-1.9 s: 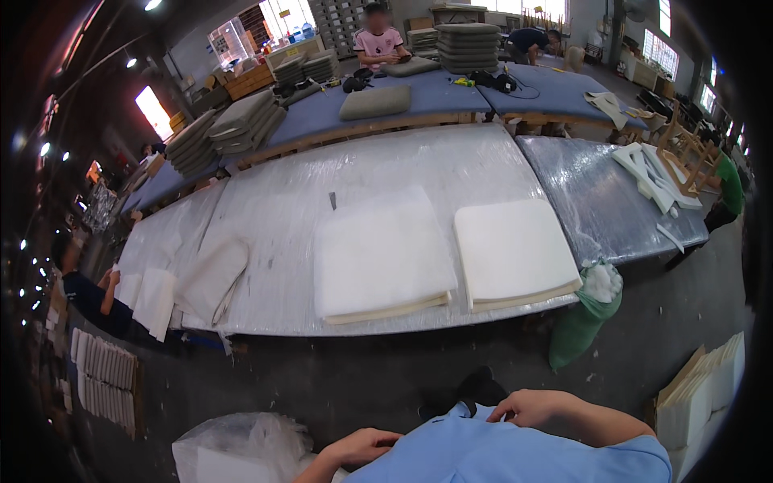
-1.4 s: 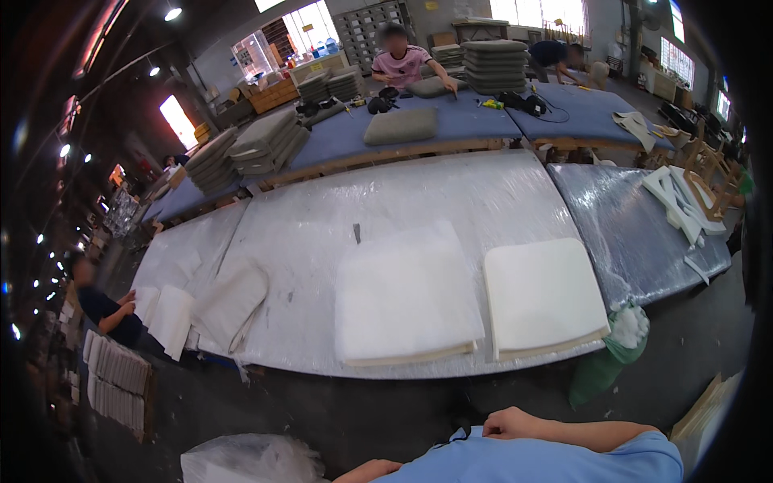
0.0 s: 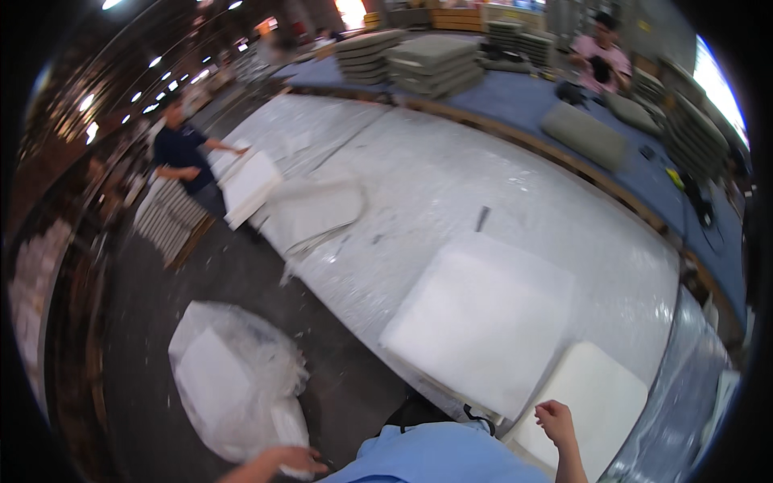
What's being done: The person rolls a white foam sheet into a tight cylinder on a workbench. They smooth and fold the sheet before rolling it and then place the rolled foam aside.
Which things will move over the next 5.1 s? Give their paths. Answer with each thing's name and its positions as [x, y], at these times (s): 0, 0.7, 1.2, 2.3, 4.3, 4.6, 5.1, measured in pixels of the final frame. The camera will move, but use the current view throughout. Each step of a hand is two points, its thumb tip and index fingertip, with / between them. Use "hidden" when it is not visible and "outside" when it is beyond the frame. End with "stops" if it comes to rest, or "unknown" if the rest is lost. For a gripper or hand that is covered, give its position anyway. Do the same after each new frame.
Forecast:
left hand: [330, 472]/[318, 458] [361, 370]/[358, 355] [411, 311]/[402, 313] [392, 316]/[390, 316] [383, 436]/[380, 430] [378, 430]/[372, 423] [380, 434]/[377, 423]
right hand: [538, 407]/[537, 408] [545, 378]/[550, 374] [522, 391]/[522, 393] [503, 413]/[497, 431] [394, 427]/[391, 424] [387, 427]/[389, 431] [379, 428]/[381, 437]

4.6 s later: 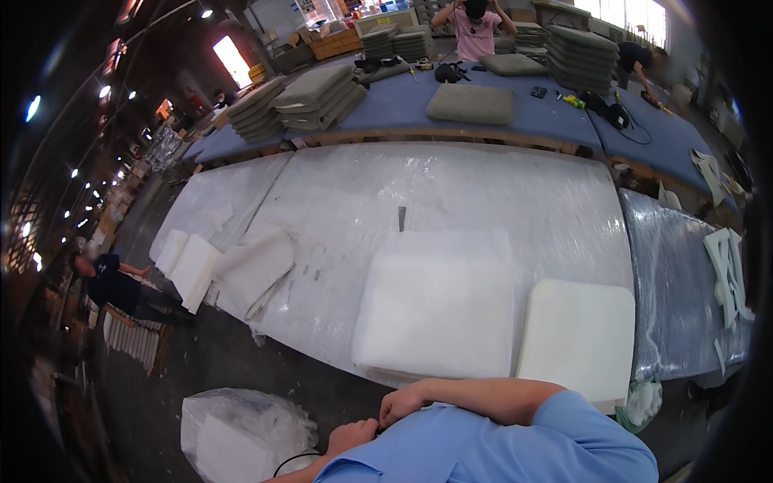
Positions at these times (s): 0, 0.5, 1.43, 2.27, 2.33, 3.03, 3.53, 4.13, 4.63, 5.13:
left hand: [379, 436]/[372, 432] [380, 438]/[375, 430] [350, 391]/[356, 393] [372, 262]/[373, 272] [372, 263]/[374, 272] [391, 248]/[391, 261] [376, 249]/[373, 257] [376, 258]/[379, 269] [376, 262]/[377, 270] [376, 271]/[378, 282]
right hand: [384, 430]/[389, 433] [377, 433]/[384, 441] [464, 295]/[462, 299] [518, 258]/[519, 272] [521, 258]/[520, 272] [507, 242]/[507, 255] [523, 247]/[521, 261] [515, 263]/[510, 276] [524, 271]/[524, 282] [518, 284]/[517, 297]

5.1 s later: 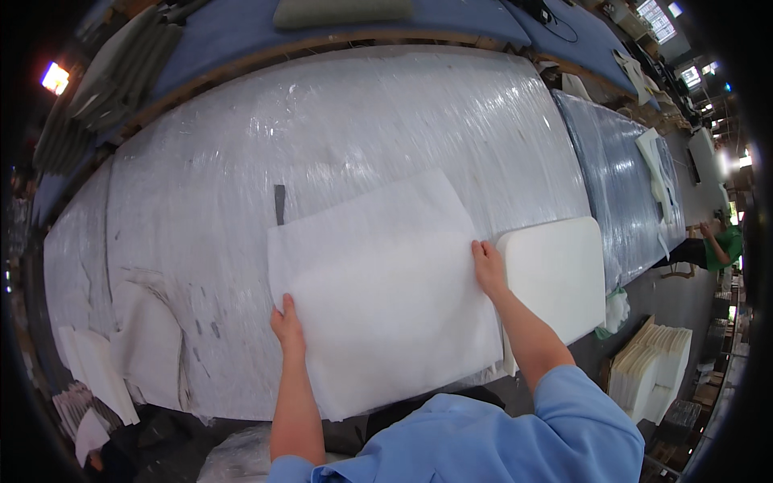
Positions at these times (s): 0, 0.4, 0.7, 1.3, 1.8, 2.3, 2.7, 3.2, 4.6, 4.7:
left hand: [282, 292]/[292, 302] [277, 314]/[293, 325] [304, 356]/[311, 365] [305, 372]/[316, 379] [293, 373]/[302, 382] [303, 326]/[305, 333] [276, 318]/[287, 331] [267, 288]/[278, 302] [271, 269]/[273, 280] [267, 271]/[272, 282]
right hand: [475, 241]/[475, 253] [487, 269]/[484, 277] [491, 310]/[491, 316] [487, 327]/[491, 326] [488, 321]/[493, 319] [481, 284]/[479, 295] [474, 296]/[470, 306] [478, 273]/[477, 286] [464, 252]/[470, 265] [463, 248]/[466, 260]

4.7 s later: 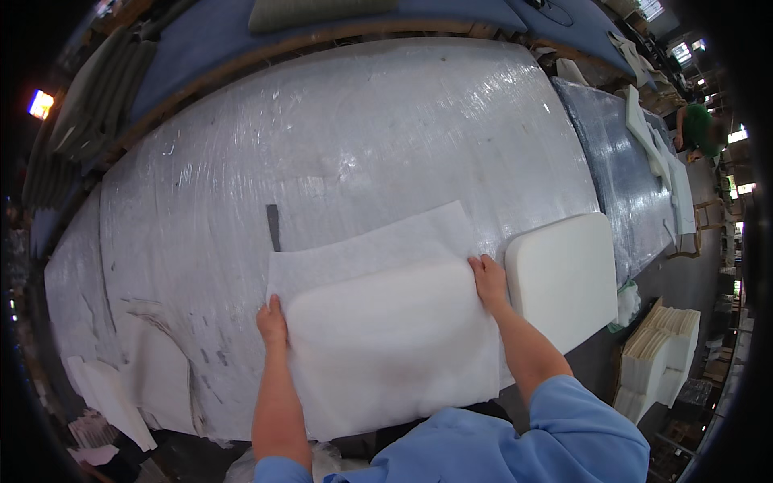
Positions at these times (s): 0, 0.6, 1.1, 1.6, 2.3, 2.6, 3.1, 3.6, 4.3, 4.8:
thin white foam batting sheet: [382, 322] [387, 321] [388, 326] [394, 325] [397, 323] [396, 319] [400, 322] [395, 318] [396, 315] [393, 312]
left hand: [270, 293]/[277, 302] [288, 343]/[297, 352] [297, 377]/[309, 384] [302, 388]/[288, 385] [348, 393]/[309, 383] [348, 395]/[308, 384] [377, 385]/[355, 359] [379, 388]/[366, 362] [361, 349]/[353, 322] [359, 348]/[352, 322]
right hand: [473, 256]/[476, 267] [489, 283]/[488, 292] [489, 313]/[483, 322] [490, 324]/[479, 323] [486, 350]/[484, 356] [487, 344]/[489, 350] [485, 312]/[482, 319] [486, 310]/[485, 320] [485, 267]/[483, 278] [479, 239]/[473, 253]

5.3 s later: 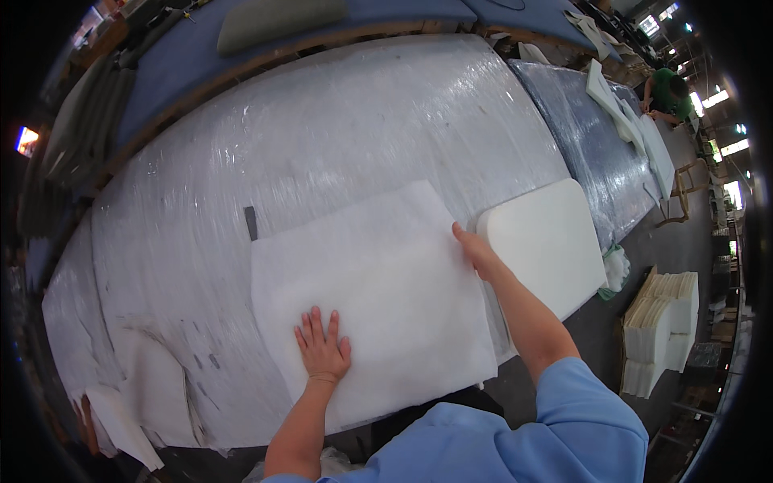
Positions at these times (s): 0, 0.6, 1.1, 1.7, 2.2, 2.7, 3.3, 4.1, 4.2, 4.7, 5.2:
left hand: [344, 338]/[335, 312] [341, 333]/[331, 307] [342, 327]/[333, 302] [296, 380]/[299, 381] [294, 373]/[299, 376] [281, 370]/[286, 373] [268, 384]/[265, 382] [303, 381]/[307, 378] [305, 381]/[308, 375] [311, 383]/[300, 381] [266, 325]/[276, 329]
right hand: [456, 227]/[453, 245] [465, 279]/[467, 293] [479, 318]/[481, 325] [477, 320]/[481, 330] [485, 321]/[484, 329] [481, 324]/[480, 328] [504, 322]/[504, 318] [461, 325]/[456, 333] [466, 319]/[458, 328] [462, 324]/[471, 322] [459, 270]/[453, 277]

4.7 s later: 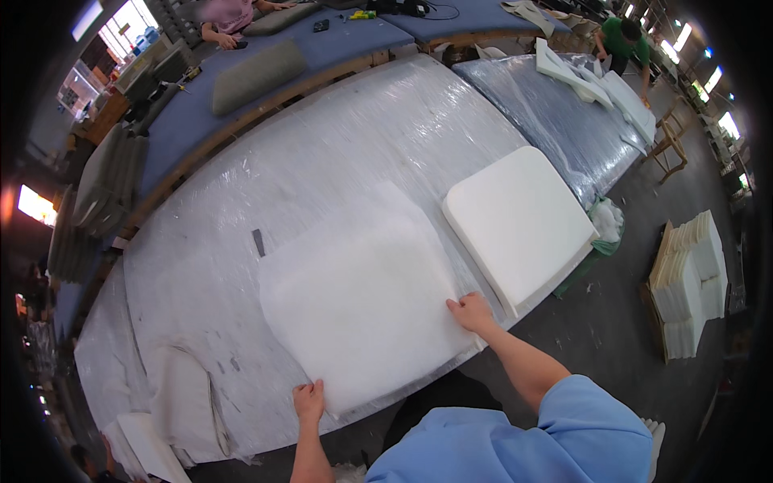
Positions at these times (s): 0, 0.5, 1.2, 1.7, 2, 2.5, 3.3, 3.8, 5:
left hand: [320, 376]/[312, 378] [275, 326]/[285, 330] [279, 351]/[284, 352] [284, 338]/[300, 348] [280, 336]/[298, 346] [290, 311]/[284, 314] [270, 298]/[282, 306] [281, 298]/[278, 304] [311, 379]/[317, 377]
right hand: [449, 300]/[461, 299] [435, 251]/[433, 260] [445, 269]/[451, 262] [430, 258]/[434, 274] [422, 259]/[432, 274] [415, 237]/[424, 242] [411, 223]/[419, 246] [402, 223]/[406, 239] [459, 295]/[456, 304]

